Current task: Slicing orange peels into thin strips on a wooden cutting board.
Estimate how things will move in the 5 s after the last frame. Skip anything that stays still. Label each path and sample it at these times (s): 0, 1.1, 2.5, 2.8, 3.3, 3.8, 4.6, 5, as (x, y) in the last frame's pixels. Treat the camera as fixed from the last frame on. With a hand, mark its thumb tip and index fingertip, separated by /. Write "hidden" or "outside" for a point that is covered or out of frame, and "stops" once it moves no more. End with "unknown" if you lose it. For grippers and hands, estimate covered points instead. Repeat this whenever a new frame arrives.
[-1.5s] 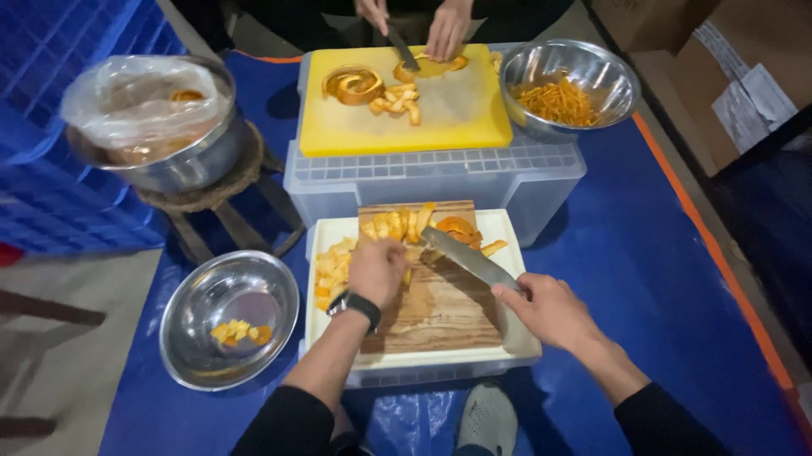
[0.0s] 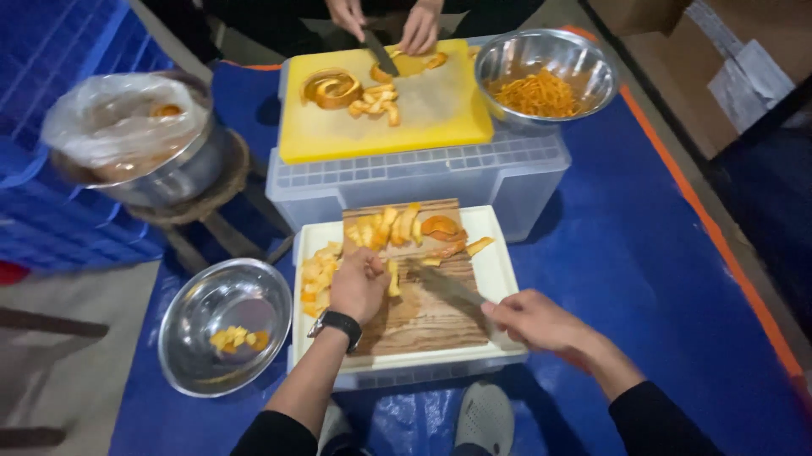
kitchen knife with pink handle: (459, 294) (420, 335) (410, 335) (409, 331) (438, 330) (425, 339) (416, 336) (417, 334)
orange peel strip: (393, 277) (363, 326) (359, 335) (355, 332) (364, 312) (363, 319) stops
left hand: (386, 277)/(380, 271) (374, 329)/(373, 296) (372, 333)/(374, 296) (370, 337)/(364, 291) (366, 297)/(365, 297) (371, 320)/(374, 291) (366, 325)/(378, 297) (367, 325)/(378, 303)
right hand: (490, 304)/(501, 332) (441, 356)/(464, 354) (421, 353)/(453, 361) (416, 349)/(441, 362) (454, 352)/(481, 379) (439, 360)/(468, 373) (426, 351)/(460, 365) (427, 351)/(461, 367)

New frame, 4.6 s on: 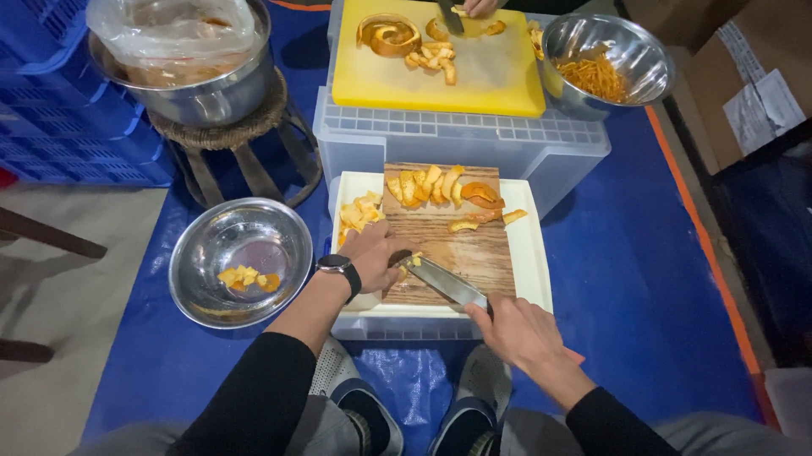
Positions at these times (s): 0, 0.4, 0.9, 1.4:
kitchen knife with pink handle: (457, 288) (457, 286) (467, 270) (425, 231)
left hand: (401, 274)/(414, 250) (403, 274)/(415, 255) (402, 262)/(412, 242) (359, 242)/(374, 213)
right hand: (469, 301)/(494, 320) (469, 301)/(493, 322) (477, 289)/(504, 308) (436, 247)/(461, 254)

